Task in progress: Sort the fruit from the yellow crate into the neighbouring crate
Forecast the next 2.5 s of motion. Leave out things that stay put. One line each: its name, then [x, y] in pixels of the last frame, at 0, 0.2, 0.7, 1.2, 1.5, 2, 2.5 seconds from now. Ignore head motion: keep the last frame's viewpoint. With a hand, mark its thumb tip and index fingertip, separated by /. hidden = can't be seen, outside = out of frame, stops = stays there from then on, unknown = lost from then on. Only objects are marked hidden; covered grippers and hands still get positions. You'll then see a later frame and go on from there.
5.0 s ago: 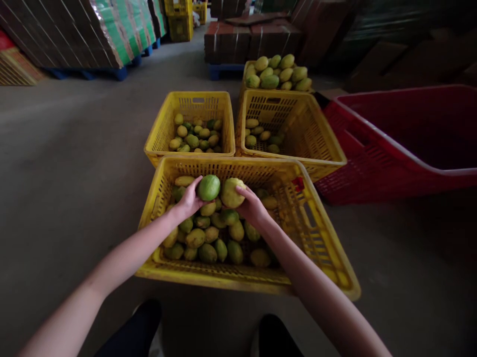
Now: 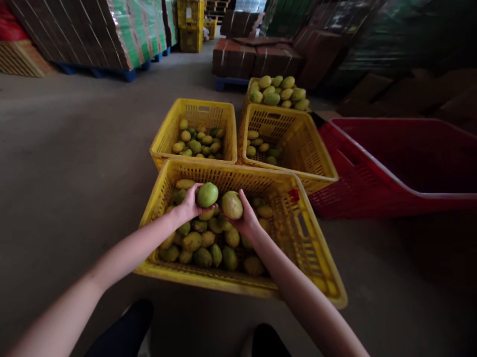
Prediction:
green lemon: hidden [205, 193] [204, 199] [206, 194] [208, 189] [214, 192] [218, 189]
pale yellow lemon: [232, 205] [233, 203] [234, 212] [233, 200] [236, 200] [234, 198] [239, 193]
right hand: [236, 189]/[228, 197] [242, 186]/[230, 195] [240, 188]/[223, 198] [238, 190]/[229, 192] [241, 192]/[234, 194] [234, 191]/[232, 193] [227, 201]/[242, 186]

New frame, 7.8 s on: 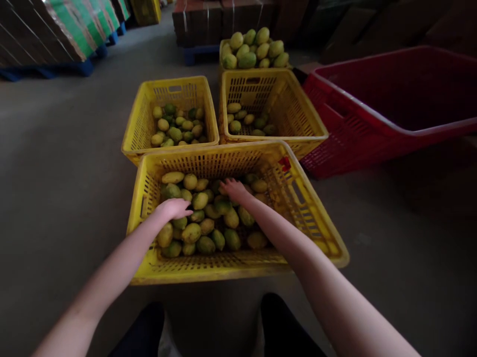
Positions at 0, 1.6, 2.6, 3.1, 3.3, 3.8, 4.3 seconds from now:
long yellow lemon: [172, 178] [172, 178] [172, 178] [187, 164] [184, 179] [197, 186] [194, 182]
yellow-green lemon: [224, 187] [248, 192] [252, 190] [249, 163] [214, 173] [212, 185] [209, 188]
right hand: [230, 194]/[221, 186] [234, 197]/[240, 188] [240, 187]/[247, 183] [249, 162]/[250, 157] [216, 174]/[223, 161] [221, 172]/[214, 174] [211, 182]/[210, 184]

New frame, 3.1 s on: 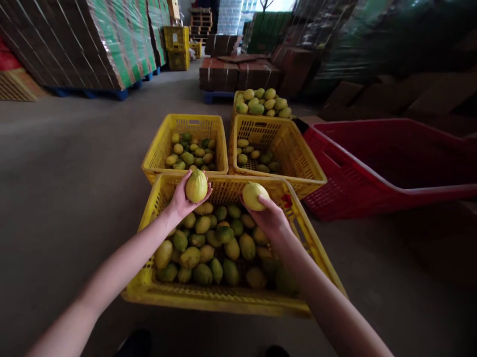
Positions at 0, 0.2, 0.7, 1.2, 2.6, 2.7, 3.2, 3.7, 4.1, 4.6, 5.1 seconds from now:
long yellow lemon: [196, 186] [191, 199] [202, 208] [199, 203] [208, 209] [208, 210] [209, 208] [209, 206] [206, 204] [202, 203] [196, 204]
yellow-green lemon: [255, 196] [225, 201] [222, 210] [217, 212] [234, 207] [235, 207] [235, 208] [234, 206] [232, 208] [232, 213] [239, 224]
left hand: [191, 173]/[202, 174] [187, 184]/[194, 183] [197, 195]/[204, 192] [192, 193]/[198, 192] [222, 219]/[213, 196] [222, 220]/[213, 197] [219, 220]/[215, 196] [212, 210]/[212, 193] [196, 196]/[203, 194] [196, 189]/[210, 193] [195, 189]/[208, 190]
right hand: [254, 196]/[255, 190] [224, 201]/[230, 189] [229, 200]/[221, 200] [218, 207]/[216, 209] [230, 214]/[236, 199] [232, 215]/[237, 199] [233, 215]/[237, 198] [233, 214]/[239, 199] [239, 209]/[233, 206] [241, 209]/[232, 204] [238, 205]/[230, 207]

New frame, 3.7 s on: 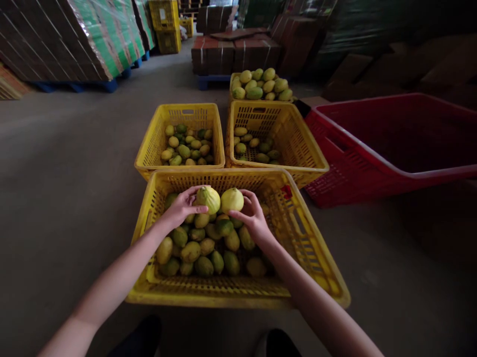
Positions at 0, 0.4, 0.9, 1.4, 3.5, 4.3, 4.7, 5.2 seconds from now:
long yellow lemon: [208, 200] [206, 197] [202, 197] [196, 198] [205, 230] [173, 144] stops
yellow-green lemon: [232, 201] [229, 204] [230, 208] [238, 218] hidden [272, 137] hidden hidden
left hand: [208, 208]/[207, 189] [192, 193]/[199, 191] [191, 186]/[206, 189] [191, 187]/[204, 187] [212, 221]/[212, 231] [217, 227]/[214, 227] [205, 224]/[203, 221] [197, 219]/[196, 216]
right hand: [230, 211]/[236, 194] [236, 206]/[230, 202] [238, 205]/[229, 200] [236, 200]/[227, 203] [231, 244]/[231, 243] [228, 234]/[234, 234] [248, 215]/[244, 210] [245, 216]/[242, 210]

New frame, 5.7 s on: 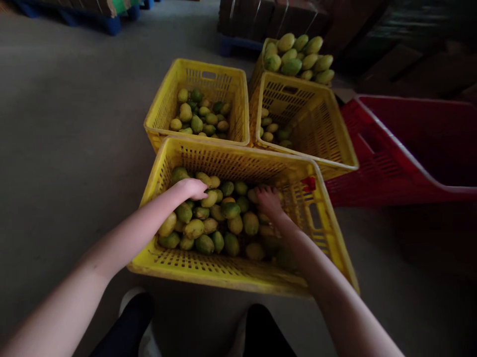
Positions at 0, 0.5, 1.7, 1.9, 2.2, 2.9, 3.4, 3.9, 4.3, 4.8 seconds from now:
pale green lemon: [264, 193] [259, 201] [258, 200] [260, 200] [263, 191] [247, 195] [242, 190] [241, 189] [243, 183] [246, 184]
bumpy yellow lemon: [194, 229] [194, 229] [196, 232] [233, 218] [217, 171] [222, 188] [217, 181] [222, 175] [214, 179] [210, 176]
left hand: [207, 197]/[205, 195] [207, 197]/[202, 194] [206, 240]/[208, 238] [241, 219]/[239, 217] [215, 158]/[236, 169] [211, 162]/[234, 178] [210, 165]/[220, 166] [216, 165]/[223, 170] [208, 157]/[223, 157] [204, 162]/[218, 164]
right hand: [259, 203]/[256, 190] [259, 180]/[234, 186] [268, 190]/[260, 187] [268, 189]/[261, 186] [269, 175]/[262, 177] [254, 188]/[242, 184] [247, 178]/[242, 178] [243, 176]/[244, 179] [236, 187]/[242, 170] [255, 174]/[248, 175]

